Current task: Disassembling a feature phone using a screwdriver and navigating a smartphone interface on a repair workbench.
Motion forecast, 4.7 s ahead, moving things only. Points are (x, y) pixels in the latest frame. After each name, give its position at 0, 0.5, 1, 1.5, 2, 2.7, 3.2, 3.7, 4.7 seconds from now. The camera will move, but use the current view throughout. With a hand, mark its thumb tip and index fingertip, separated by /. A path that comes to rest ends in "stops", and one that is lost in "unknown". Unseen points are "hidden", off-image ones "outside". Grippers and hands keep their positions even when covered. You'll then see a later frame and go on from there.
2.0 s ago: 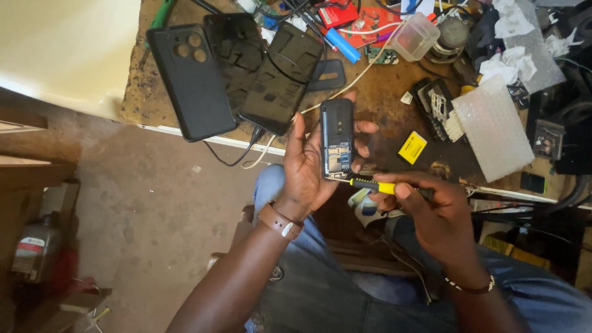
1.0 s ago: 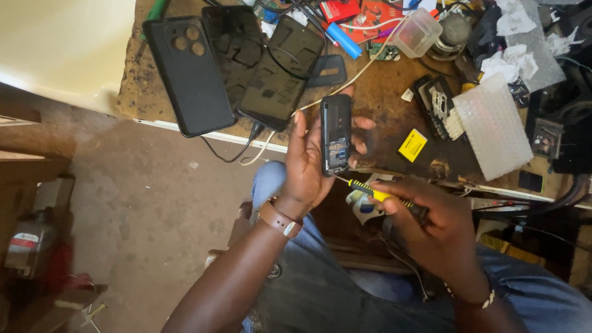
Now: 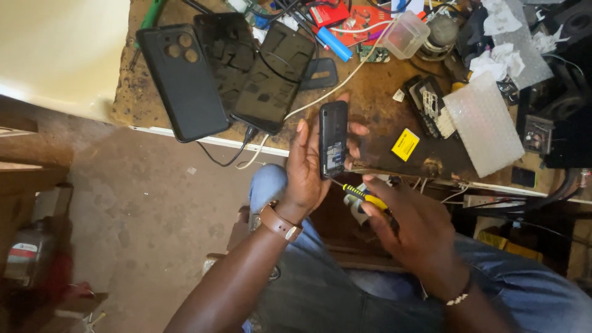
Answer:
small black feature phone: (333, 140) (333, 140) (333, 140) (333, 141) (333, 139) (333, 140) (331, 141) (332, 142) (253, 72)
yellow and black screwdriver: (368, 197) (363, 201) (357, 204) (359, 198) (359, 193) (358, 198) (360, 195) (360, 190) (382, 94)
black smartphone with charging cable: (275, 79) (275, 79) (275, 79) (275, 79) (275, 79) (275, 79) (275, 79) (275, 79) (250, 100)
left hand: (301, 123)/(346, 98) (301, 123)/(346, 98) (304, 123)/(346, 102) (298, 123)/(351, 121) (303, 124)/(347, 102) (304, 126)/(345, 104) (305, 124)/(360, 137) (307, 125)/(346, 107) (275, 87)/(241, 77)
right hand: (368, 205)/(366, 181) (366, 208)/(353, 186) (356, 214)/(347, 186) (348, 210)/(349, 179) (359, 203)/(360, 181) (349, 213)/(349, 176) (352, 203)/(351, 182) (353, 197)/(354, 175) (360, 125)/(381, 99)

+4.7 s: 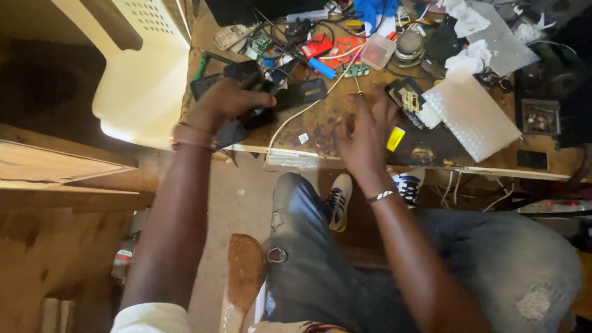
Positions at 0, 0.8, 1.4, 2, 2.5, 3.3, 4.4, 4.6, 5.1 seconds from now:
small black feature phone: (257, 95) (235, 137) (214, 130) (201, 133) (200, 133) (201, 134) (203, 133) (204, 133) (199, 132)
black smartphone with charging cable: (259, 116) (307, 128) (277, 118) (269, 119) (275, 121) (272, 120) (270, 117) (266, 116) (273, 119)
left hand: (271, 103)/(252, 101) (231, 118)/(238, 102) (212, 126)/(225, 96) (196, 135)/(218, 98) (193, 137)/(216, 99) (193, 134)/(215, 97) (194, 134)/(217, 98) (196, 135)/(218, 98) (191, 132)/(213, 96)
right hand: (339, 122)/(349, 99) (333, 125)/(307, 124) (311, 118)/(287, 109) (279, 145)/(268, 104) (278, 164)/(281, 114) (286, 128)/(281, 100) (266, 151)/(277, 109) (259, 149)/(268, 106) (277, 146)/(289, 108)

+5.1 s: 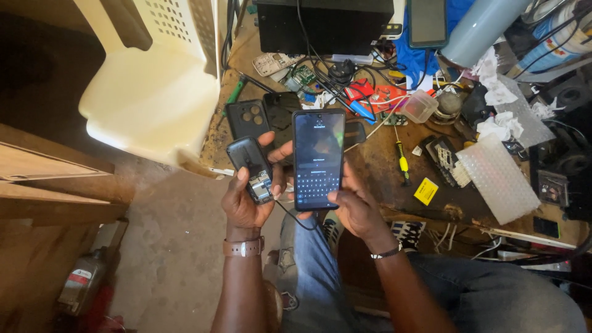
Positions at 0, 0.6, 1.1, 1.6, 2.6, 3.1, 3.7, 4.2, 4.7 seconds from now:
right hand: (324, 191)/(336, 150) (335, 194)/(332, 150) (323, 197)/(329, 149) (312, 204)/(337, 146) (324, 181)/(338, 145) (339, 184)/(337, 148) (335, 189)/(342, 148) (333, 202)/(336, 147) (332, 207)/(333, 152)

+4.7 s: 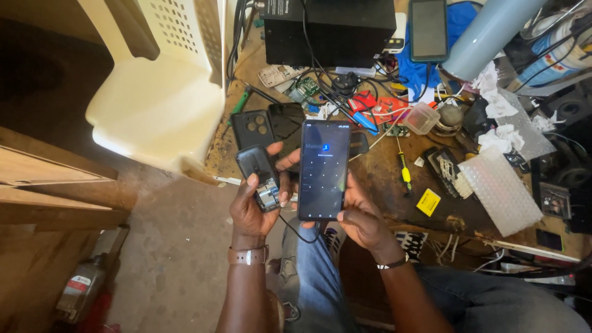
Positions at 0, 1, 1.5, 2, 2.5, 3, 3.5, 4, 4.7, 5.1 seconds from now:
left hand: (256, 178)/(279, 141) (256, 179)/(279, 142) (255, 179)/(278, 142) (259, 177)/(281, 144) (266, 176)/(287, 147) (263, 171)/(281, 143) (258, 175)/(279, 146) (259, 170)/(277, 142) (269, 172)/(285, 145) (265, 173)/(283, 146)
right hand: (335, 217)/(336, 162) (321, 219)/(338, 163) (329, 211)/(342, 152) (341, 180)/(334, 155) (331, 181)/(326, 174) (338, 177)/(331, 159) (327, 174)/(324, 157) (330, 186)/(327, 158) (342, 179)/(329, 169) (336, 192)/(328, 171)

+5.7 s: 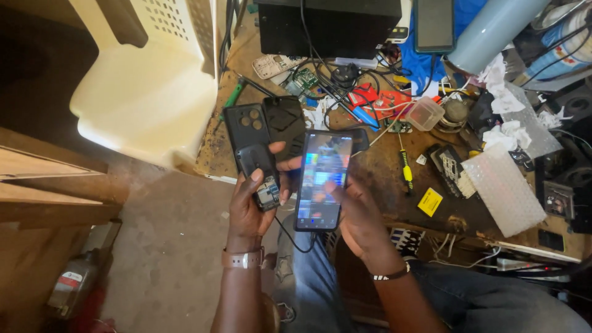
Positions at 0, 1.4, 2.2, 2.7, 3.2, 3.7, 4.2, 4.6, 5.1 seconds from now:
small black feature phone: (260, 178) (272, 181) (259, 175) (257, 178) (257, 178) (256, 178) (255, 177) (175, 178) (193, 171)
black smartphone with charging cable: (324, 181) (332, 189) (317, 174) (317, 173) (318, 174) (319, 175) (316, 175) (322, 172) (316, 172)
left hand: (259, 173)/(278, 143) (275, 182)/(297, 153) (261, 168)/(279, 140) (257, 175)/(278, 142) (256, 178)/(280, 142) (255, 178)/(279, 143) (251, 178)/(275, 142) (158, 176)/(171, 137) (186, 165)/(197, 135)
right hand: (327, 181)/(320, 170) (333, 174)/(305, 171) (344, 188)/(322, 165) (326, 214)/(321, 144) (328, 223)/(325, 156) (326, 226)/(322, 159) (323, 227)/(322, 150) (318, 236)/(328, 156) (310, 231)/(320, 155)

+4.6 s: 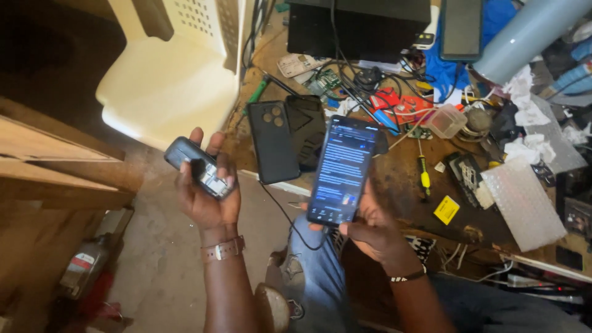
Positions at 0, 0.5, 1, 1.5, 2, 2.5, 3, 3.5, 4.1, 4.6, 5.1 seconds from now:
small black feature phone: (199, 168) (216, 163) (220, 164) (224, 163) (225, 163) (225, 162) (315, 183) (387, 205) (341, 149) (346, 148) (326, 145)
black smartphone with charging cable: (342, 172) (336, 172) (319, 177) (301, 154) (276, 143) (276, 137) (278, 131) stops
left hand: (184, 165)/(198, 129) (211, 156)/(222, 129) (219, 152)/(225, 130) (226, 149)/(229, 131) (228, 149)/(233, 132) (228, 150)/(232, 132) (288, 172)/(330, 148) (374, 185)/(408, 174) (324, 139)/(339, 115) (318, 141)/(345, 115) (288, 146)/(321, 110)
right hand: (337, 234)/(351, 157) (329, 229)/(343, 155) (320, 201)/(320, 157) (299, 145)/(297, 143) (275, 179)/(292, 143) (303, 182)/(301, 150) (445, 248)/(447, 221) (440, 189)/(440, 164) (444, 174)/(440, 163) (432, 189)/(422, 171) (412, 153)/(406, 158)

